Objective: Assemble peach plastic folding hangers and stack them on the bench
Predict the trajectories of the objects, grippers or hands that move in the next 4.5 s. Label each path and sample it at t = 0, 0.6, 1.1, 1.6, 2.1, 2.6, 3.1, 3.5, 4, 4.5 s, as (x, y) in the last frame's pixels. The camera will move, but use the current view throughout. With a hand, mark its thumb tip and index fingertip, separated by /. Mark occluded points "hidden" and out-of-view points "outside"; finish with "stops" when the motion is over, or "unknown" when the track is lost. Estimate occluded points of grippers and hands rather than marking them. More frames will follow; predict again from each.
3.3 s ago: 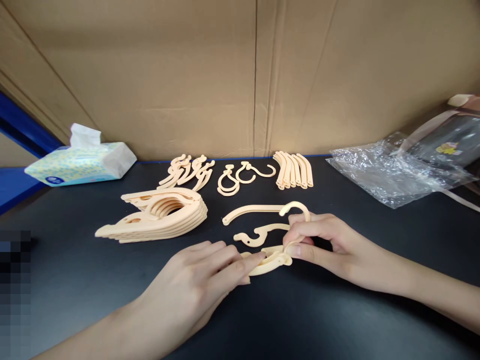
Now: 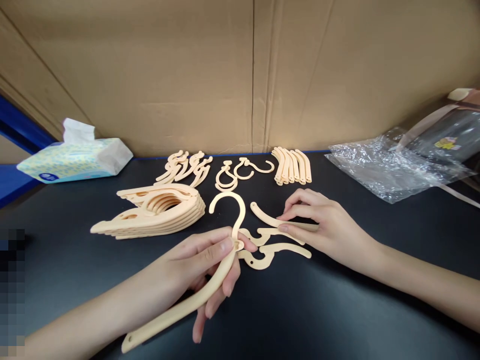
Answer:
peach hanger arm with hook: (215, 280) (213, 279) (213, 278) (215, 282) (220, 293) (221, 298) (225, 297) (227, 295) (235, 277) (238, 313)
peach grooved hanger arm: (281, 223) (272, 239) (268, 259) (269, 249) (272, 268) (273, 275) (274, 286) (273, 282) (285, 250) (272, 245)
left hand: (241, 237)/(257, 252) (240, 234)/(245, 262) (241, 238)/(256, 245) (245, 244)/(260, 243) (253, 263)/(264, 254) (256, 273)/(264, 265) (257, 271)/(270, 272) (257, 267)/(271, 273) (264, 285)/(250, 307) (262, 327)/(240, 341)
right hand: (282, 226)/(281, 226) (294, 245)/(288, 255) (279, 262)/(273, 255) (283, 249)/(279, 249) (278, 275)/(280, 261) (280, 280)/(283, 267) (280, 292)/(290, 279) (279, 292)/(290, 277) (297, 272)/(295, 289) (279, 316)/(258, 278)

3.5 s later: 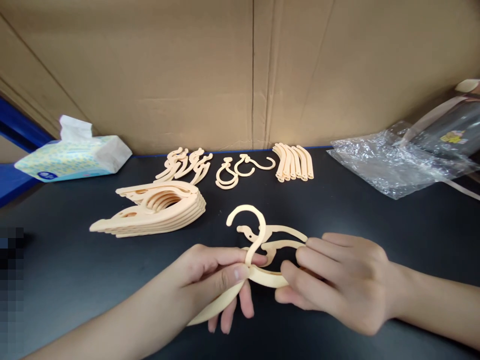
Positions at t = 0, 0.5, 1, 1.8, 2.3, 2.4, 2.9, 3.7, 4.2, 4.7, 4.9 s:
peach hanger arm with hook: (228, 294) (236, 275) (240, 312) (278, 276) (296, 212) (294, 213) (292, 208) (284, 217) stops
peach grooved hanger arm: (276, 280) (288, 247) (274, 242) (268, 236) (298, 178) (292, 180) (287, 180) (279, 188) (276, 191) (277, 196) (279, 195)
peach notched hanger end piece: (271, 247) (271, 247) (271, 247) (271, 247) (271, 247) (272, 247) (269, 279) (260, 316) (254, 303) (232, 265) (222, 258)
left hand: (259, 265)/(274, 270) (266, 284)/(252, 305) (264, 326)/(243, 340) (236, 281)/(260, 274) (230, 266)/(258, 247) (239, 275)/(272, 261) (254, 299)/(255, 296) (240, 294)/(261, 310) (231, 284)/(255, 293) (224, 244)/(238, 263) (239, 256)/(226, 263)
right hand: (282, 290)/(293, 275) (301, 270)/(298, 287) (282, 315)/(260, 276) (280, 296)/(288, 265) (295, 220)/(295, 216) (293, 219)/(291, 215) (291, 214)/(287, 212) (287, 223)/(281, 218) (286, 226)/(278, 220) (287, 227)/(281, 222) (287, 226)/(284, 221)

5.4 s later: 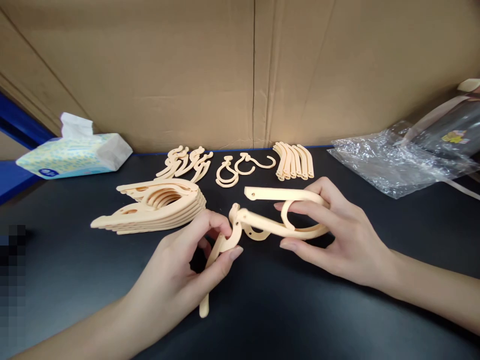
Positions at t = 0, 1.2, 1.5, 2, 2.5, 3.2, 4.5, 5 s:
peach hanger arm with hook: (289, 232) (298, 263) (307, 247) (314, 255) (304, 259) (296, 258) (283, 253) (284, 255)
peach grooved hanger arm: (285, 194) (293, 183) (312, 163) (313, 162) (308, 166) (287, 180) (271, 209) (273, 200)
peach notched hanger end piece: (221, 246) (225, 262) (238, 245) (239, 274) (246, 292) (248, 294) (228, 252) (225, 253)
left hand: (232, 245)/(229, 240) (241, 258)/(219, 280) (232, 253)/(237, 272) (261, 303)/(231, 294) (268, 325)/(240, 302) (255, 307)/(245, 301) (237, 255)/(232, 254) (236, 254)/(231, 257)
right hand: (287, 234)/(284, 215) (296, 213)/(284, 209) (302, 192)/(299, 181) (301, 194)/(298, 177) (290, 210)/(288, 182) (292, 211)/(278, 198) (282, 264)/(272, 229) (279, 268)/(276, 220)

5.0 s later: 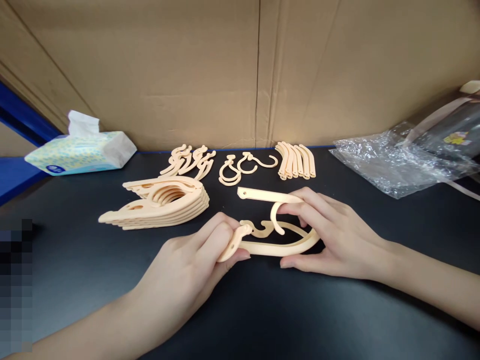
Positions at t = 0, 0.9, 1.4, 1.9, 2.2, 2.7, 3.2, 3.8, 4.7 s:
peach hanger arm with hook: (288, 249) (280, 259) (290, 266) (282, 264) (282, 267) (291, 271) (289, 268) (290, 267) (291, 272)
peach grooved hanger arm: (277, 197) (273, 219) (283, 214) (275, 222) (272, 222) (283, 208) (276, 217) (276, 211) (273, 217)
peach notched hanger end piece: (231, 246) (236, 256) (243, 265) (242, 264) (242, 264) (243, 268) (242, 262) (240, 259) (239, 259)
left hand: (241, 247)/(237, 250) (248, 257)/(243, 259) (254, 263)/(245, 272) (251, 264)/(243, 273) (251, 263)/(243, 271) (252, 267)/(242, 277) (250, 263)/(244, 270) (248, 261)/(240, 268) (248, 261)/(244, 264)
right hand: (283, 263)/(280, 216) (290, 255)/(262, 246) (288, 269)/(285, 253) (290, 263)/(281, 258) (289, 267)/(282, 256) (287, 248)/(284, 243) (285, 249)/(257, 230) (288, 241)/(258, 219) (292, 282)/(292, 271)

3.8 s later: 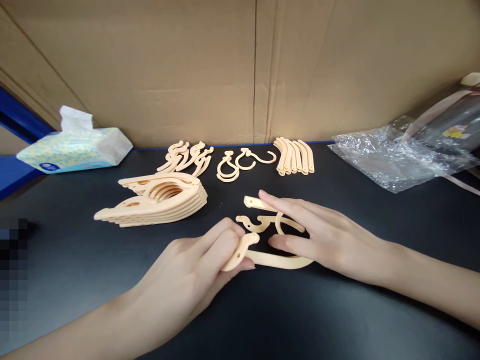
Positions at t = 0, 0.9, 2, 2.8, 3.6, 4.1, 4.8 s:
peach hanger arm with hook: (287, 262) (288, 267) (284, 268) (285, 267) (285, 268) (284, 270) (285, 272)
peach grooved hanger arm: (273, 207) (270, 213) (271, 218) stops
peach notched hanger end piece: (236, 255) (235, 255) (228, 264) (228, 268) stops
left hand: (245, 257)/(236, 264) (244, 257)/(240, 259) (232, 265)/(225, 288) (253, 281)/(219, 286) (251, 278)/(220, 284) (251, 278)/(220, 286) (253, 286)/(218, 286)
right hand: (285, 236)/(254, 214) (289, 277)/(289, 266) (286, 270)/(301, 263) (287, 271)/(302, 260) (288, 276)/(308, 264) (288, 278)/(306, 263) (290, 283)/(307, 266)

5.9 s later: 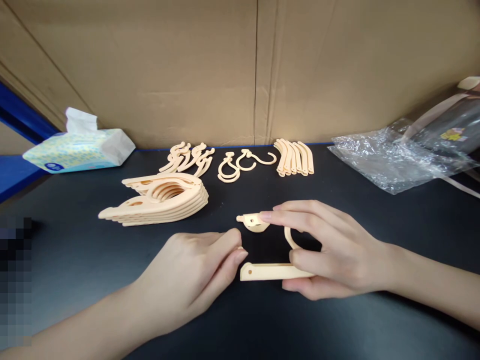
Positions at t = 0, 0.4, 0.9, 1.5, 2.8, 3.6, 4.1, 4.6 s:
peach hanger arm with hook: (283, 271) (284, 271) (284, 271) (285, 277) (285, 272) (285, 281) (285, 286) (284, 279)
peach grooved hanger arm: (271, 219) (272, 220) (272, 222) (272, 227) (273, 221) (271, 229) (269, 233) (271, 229)
peach notched hanger end piece: (238, 249) (232, 269) (233, 275) (239, 287) (228, 274) (241, 285) (239, 286) (236, 288)
left hand: (238, 253)/(228, 271) (236, 274)/(233, 289) (255, 280)/(225, 290) (261, 294)/(226, 299) (252, 284)/(223, 287) (250, 292)/(230, 307) (250, 292)/(233, 302) (253, 292)/(234, 292)
right hand: (288, 278)/(302, 263) (287, 277)/(303, 264) (287, 281)/(304, 264) (288, 285)/(303, 268) (289, 286)/(305, 269) (288, 292)/(304, 281) (289, 295)/(296, 287) (286, 287)/(298, 279)

